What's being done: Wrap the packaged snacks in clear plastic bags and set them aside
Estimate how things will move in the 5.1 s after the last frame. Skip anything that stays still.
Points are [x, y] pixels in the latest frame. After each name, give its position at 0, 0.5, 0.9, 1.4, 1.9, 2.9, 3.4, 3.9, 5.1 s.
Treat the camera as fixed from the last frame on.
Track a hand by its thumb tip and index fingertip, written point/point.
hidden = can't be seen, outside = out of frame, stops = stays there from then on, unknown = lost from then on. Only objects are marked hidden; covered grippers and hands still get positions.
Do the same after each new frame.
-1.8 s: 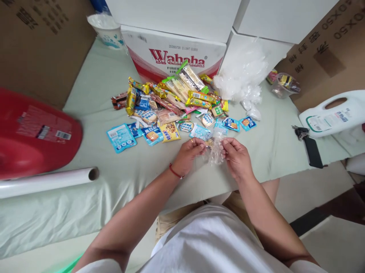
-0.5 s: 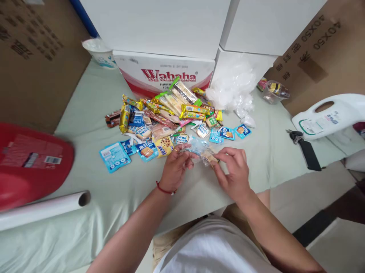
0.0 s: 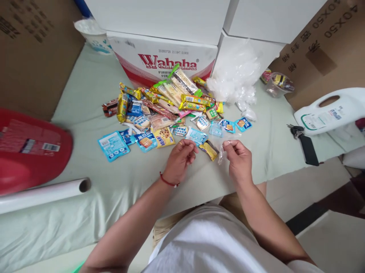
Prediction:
clear plastic bag: [217, 151] [230, 154] [236, 161] [231, 162] [226, 163] [186, 191] [194, 191] [199, 187] [184, 183]
left hand: [197, 144]/[194, 146] [223, 168]/[216, 169] [216, 170]/[216, 178] [222, 175]/[218, 179] [221, 180]/[212, 182] [131, 252]/[137, 266] [177, 179]/[168, 179] [165, 174]/[162, 183] [154, 171]/[153, 175]
right hand: [225, 142]/[225, 147] [227, 158]/[227, 160] [238, 158]/[237, 162] [235, 161]/[235, 164] [240, 156]/[239, 160] [177, 159]/[182, 165] [163, 159]/[174, 163] [184, 161]/[186, 161] [191, 162]/[193, 160]

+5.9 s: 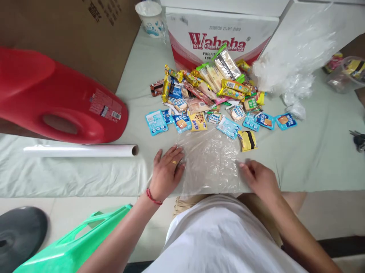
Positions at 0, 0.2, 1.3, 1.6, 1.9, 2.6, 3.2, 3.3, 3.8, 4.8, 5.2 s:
yellow snack packet with black stripe: [247, 140] [247, 140] [247, 140] [248, 138] [257, 130] [195, 114] [207, 157] [206, 158] [202, 157] [201, 161] [201, 161]
yellow cookie packet: [197, 121] [197, 121] [197, 121] [197, 121] [197, 121] [196, 124] [200, 156] [198, 156] hidden hidden hidden
left hand: [182, 162]/[185, 156] [186, 168]/[186, 153] [202, 155]/[200, 139] [210, 152]/[212, 141] [210, 148]/[215, 138] [210, 148]/[215, 140] [200, 132]/[208, 130] [200, 132]/[208, 132] [196, 128]/[205, 128] [193, 128]/[194, 121] [187, 134]/[188, 124]
right hand: [240, 162]/[246, 172] [231, 170]/[237, 177] [216, 178]/[211, 175] [242, 141]/[254, 133] [250, 137]/[254, 134] [193, 118]/[204, 113] [210, 166]/[203, 145] [206, 167]/[202, 145] [201, 165]/[202, 145] [217, 135]/[212, 123] [216, 133]/[216, 131]

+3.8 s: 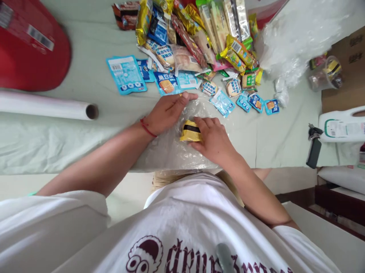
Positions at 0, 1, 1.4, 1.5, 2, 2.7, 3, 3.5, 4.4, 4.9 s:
yellow snack packet with black stripe: [192, 132] [190, 136] [190, 136] [190, 136] [190, 136] [190, 136] [192, 136] [187, 136] [185, 136] [183, 135]
clear plastic bag: [180, 148] [194, 135] [190, 134] [190, 133] [190, 141] [193, 147] [200, 146] [186, 144] [179, 140] [189, 135]
left hand: [191, 94]/[198, 98] [186, 93]/[186, 86] [174, 102]/[176, 89] [174, 101]/[171, 96] [159, 119]/[174, 98] [155, 160]/[174, 158] [187, 154]/[192, 156] [162, 151]/[169, 161] [149, 141]/[146, 137] [165, 140]/[161, 140]
right hand: [189, 141]/[192, 118] [213, 108]/[209, 93] [209, 107]/[208, 106] [209, 105]/[210, 104] [222, 123]/[219, 123] [204, 174]/[200, 165] [207, 170]/[199, 171] [192, 127]/[188, 129] [200, 126]/[197, 125] [183, 144]/[177, 133]

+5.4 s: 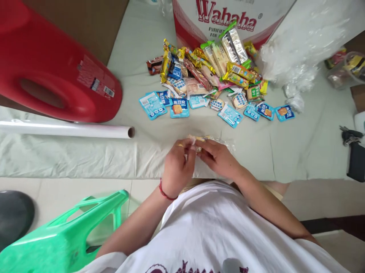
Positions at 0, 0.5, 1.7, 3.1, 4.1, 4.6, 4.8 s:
yellow snack packet with black stripe: [197, 143] [200, 145] [190, 148] [219, 141] outside [364, 59] [364, 59]
clear plastic bag: [208, 144] [212, 149] [191, 143] [220, 141] outside [364, 59] [364, 59]
left hand: [194, 148]/[196, 143] [195, 157]/[199, 141] [185, 158]/[190, 162] [224, 146]/[224, 135] unknown
right hand: [200, 153]/[193, 147] [228, 146]/[233, 128] [182, 148]/[187, 137] [222, 144]/[220, 129] outside outside [327, 87]/[322, 93]

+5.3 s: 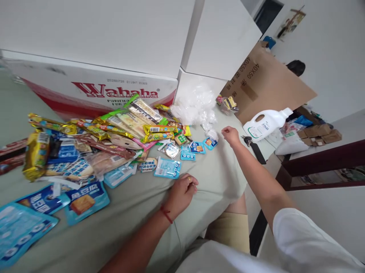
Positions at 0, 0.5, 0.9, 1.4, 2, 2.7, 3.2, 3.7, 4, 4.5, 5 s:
clear plastic bag: [212, 135] [216, 130] [201, 184] [196, 175] [198, 168] [192, 170] [194, 165] [197, 176] [195, 178] [188, 172] [188, 172]
small crumpled clear plastic bag: hidden hidden hidden [213, 143] [198, 133] stops
left hand: [193, 186]/[198, 187] [196, 182]/[200, 183] [196, 176]/[195, 170] [188, 169]/[185, 170] [186, 169]/[184, 169] [194, 176]/[189, 172] [181, 166]/[178, 170] [179, 162]/[181, 168] [195, 175]/[192, 177] [187, 175]/[185, 172] [187, 176]/[188, 174]
right hand: [219, 133]/[219, 132] [216, 134]/[220, 134] [208, 182]/[215, 184] [216, 140]/[223, 148] [210, 150]/[209, 152] [196, 167]/[199, 166] [206, 159]/[209, 162] [211, 169]/[215, 169] [202, 165]/[203, 163] [187, 168]/[190, 169] [189, 168]/[193, 170]

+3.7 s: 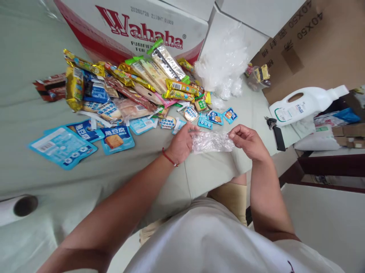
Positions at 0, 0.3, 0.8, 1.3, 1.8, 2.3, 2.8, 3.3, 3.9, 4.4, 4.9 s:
clear plastic bag: [212, 142] [210, 144] [204, 136] [204, 136] [204, 137] [207, 144] [205, 151] [209, 154] [212, 146] [218, 148] [207, 162]
left hand: [197, 123]/[198, 132] [210, 140]/[206, 142] [202, 140]/[201, 137] [203, 140]/[203, 138] [208, 139]/[203, 137] [205, 134]/[203, 141] [208, 135]/[204, 140] [210, 136]/[205, 143] [211, 138]/[205, 141] [211, 146]/[203, 150] [203, 158]/[194, 155]
right hand: [230, 136]/[232, 138] [221, 130]/[222, 129] [206, 127]/[207, 133] [208, 129]/[210, 135] [211, 133]/[210, 136] [218, 129]/[220, 125] [214, 136]/[213, 136] [213, 142]/[208, 141] [212, 141]/[215, 136] [228, 134]/[227, 137] [224, 139]/[222, 142]

